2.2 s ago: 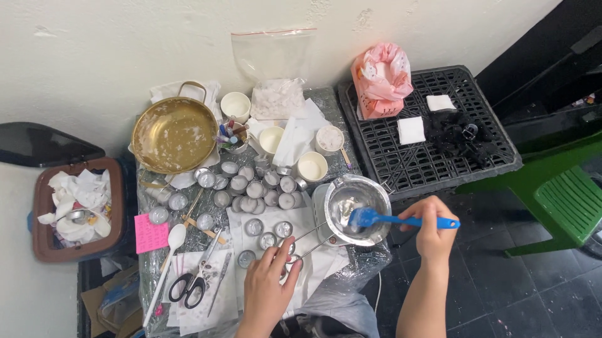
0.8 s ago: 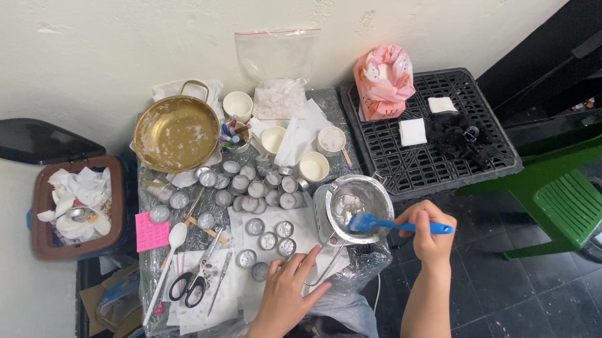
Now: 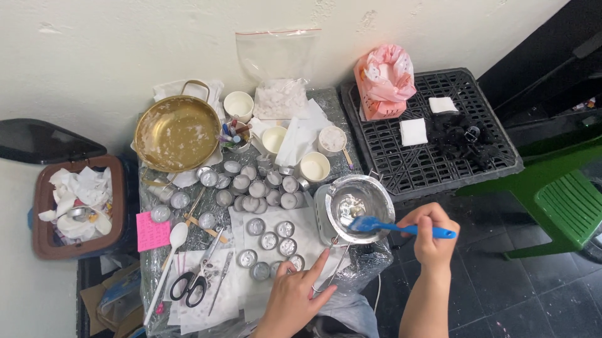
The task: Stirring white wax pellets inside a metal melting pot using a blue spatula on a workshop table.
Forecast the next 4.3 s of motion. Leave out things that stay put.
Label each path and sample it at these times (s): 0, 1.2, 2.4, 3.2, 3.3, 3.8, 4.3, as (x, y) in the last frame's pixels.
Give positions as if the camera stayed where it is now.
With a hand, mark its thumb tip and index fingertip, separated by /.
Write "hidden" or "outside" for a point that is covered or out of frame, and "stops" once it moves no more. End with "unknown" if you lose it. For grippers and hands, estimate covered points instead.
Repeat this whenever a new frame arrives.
blue spatula: (395, 228) (389, 236) (392, 238) (394, 246) (394, 235) (397, 243) (385, 242)
left hand: (333, 290)/(328, 250) (325, 281)/(320, 247) (304, 266)/(301, 236) (311, 268)/(309, 240) (311, 270)/(309, 241) (315, 272)/(308, 243) (313, 275)/(308, 246)
right hand: (422, 211)/(414, 220) (402, 233)/(397, 239) (405, 237)/(400, 239) (414, 240)/(403, 244) (401, 233)/(399, 235) (418, 233)/(405, 240) (401, 235)/(393, 240)

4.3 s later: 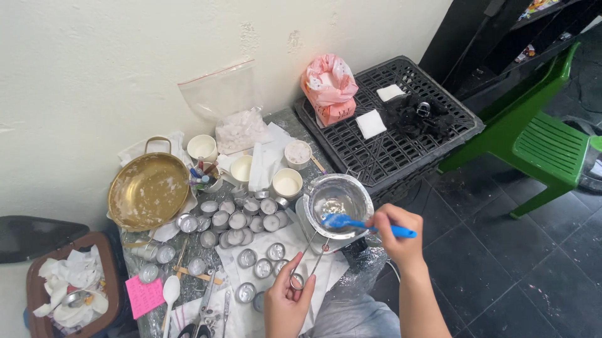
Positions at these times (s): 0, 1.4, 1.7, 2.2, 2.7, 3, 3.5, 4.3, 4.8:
blue spatula: (365, 225) (358, 221) (360, 220) (368, 212) (377, 217) (374, 213) (376, 221) (367, 215) (388, 210)
right hand: (377, 214)/(372, 221) (367, 217)/(368, 222) (371, 216)/(371, 220) (377, 206)/(373, 210) (393, 202)/(385, 212) (386, 200)/(380, 208) (389, 203)/(380, 214) (378, 207)/(373, 211) (401, 198)/(392, 205)

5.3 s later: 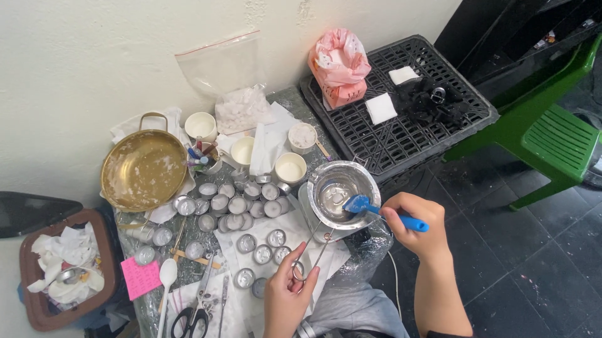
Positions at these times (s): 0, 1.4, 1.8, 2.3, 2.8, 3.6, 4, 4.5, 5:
blue spatula: (382, 212) (375, 201) (364, 212) (376, 203) (370, 210) (366, 206) (374, 214) (368, 210) (381, 202)
left hand: (317, 271)/(303, 244) (317, 271)/(303, 243) (317, 272)/(302, 245) (345, 298)/(333, 263) (384, 249)/(388, 229) (392, 294)/(401, 286) (365, 293)/(377, 285) (346, 305)/(353, 293) (313, 275)/(305, 262)
right hand: (384, 206)/(386, 210) (384, 191)/(380, 199) (373, 206)/(370, 211) (380, 195)/(381, 199) (373, 209)/(379, 209) (370, 206)/(375, 208) (382, 205)/(381, 213) (375, 207)/(377, 211) (393, 192)/(386, 200)

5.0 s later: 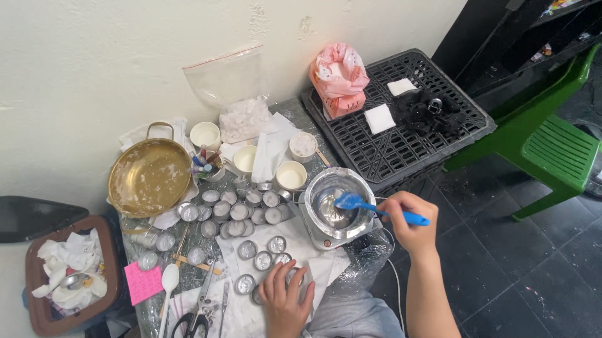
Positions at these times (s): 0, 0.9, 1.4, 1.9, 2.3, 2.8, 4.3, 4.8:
blue spatula: (378, 209) (379, 212) (383, 219) (375, 205) (378, 233) (384, 228) (385, 207) (382, 183)
left hand: (312, 283)/(304, 269) (297, 266)/(287, 252) (297, 234)/(283, 213) (408, 304)/(413, 301) (379, 164)/(383, 158) (378, 172)/(374, 170) (287, 182)/(282, 179) (314, 251)/(301, 248)
right hand: (389, 199)/(383, 207) (393, 198)/(384, 208) (397, 204)/(389, 215) (376, 199)/(385, 203) (376, 224)/(384, 233) (386, 222)/(390, 229) (386, 212)/(397, 208) (384, 182)/(385, 175)

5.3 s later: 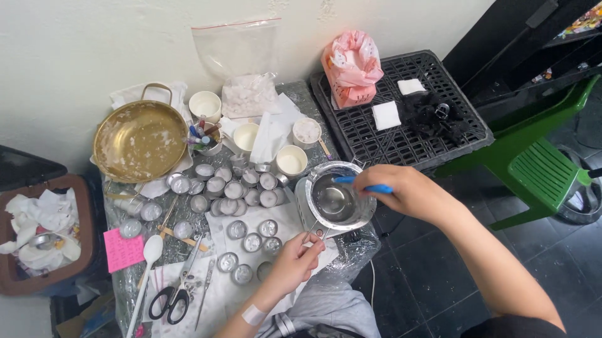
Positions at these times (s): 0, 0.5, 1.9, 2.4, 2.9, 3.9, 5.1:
blue spatula: (360, 184) (359, 181) (360, 189) (370, 199) (376, 209) (383, 227) (352, 210)
left hand: (321, 245)/(322, 249) (322, 250)/(325, 253) (323, 239)/(321, 255) (324, 238)/(321, 254) (327, 238)/(321, 254) (317, 243)/(307, 236) (306, 254)/(295, 251)
right hand: (365, 198)/(360, 189) (352, 179)/(356, 173) (353, 185)/(357, 182) (370, 183)/(372, 190) (374, 189)/(373, 217) (386, 228)/(382, 228) (353, 216)/(352, 211)

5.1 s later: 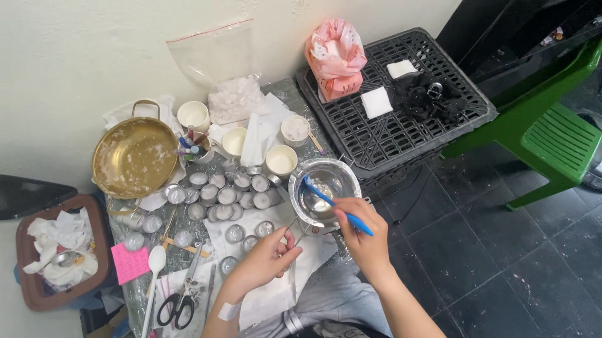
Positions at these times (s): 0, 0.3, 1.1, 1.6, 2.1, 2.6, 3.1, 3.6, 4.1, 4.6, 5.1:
blue spatula: (336, 206) (368, 204) (363, 226) (359, 216) (351, 215) (349, 214) (347, 220) (356, 219) (360, 220) (360, 217) (358, 215)
left hand: (300, 252)/(290, 250) (300, 249)/(289, 245) (300, 244)/(286, 224) stops
right hand: (337, 211)/(336, 207) (369, 205)/(367, 199) (373, 232)/(369, 234) (372, 211)/(369, 228) (360, 212)/(361, 228) (357, 208)/(356, 226) (358, 215)/(356, 231) (367, 208)/(365, 233) (370, 209)/(370, 233) (367, 205)/(370, 230) (363, 207)/(365, 229)

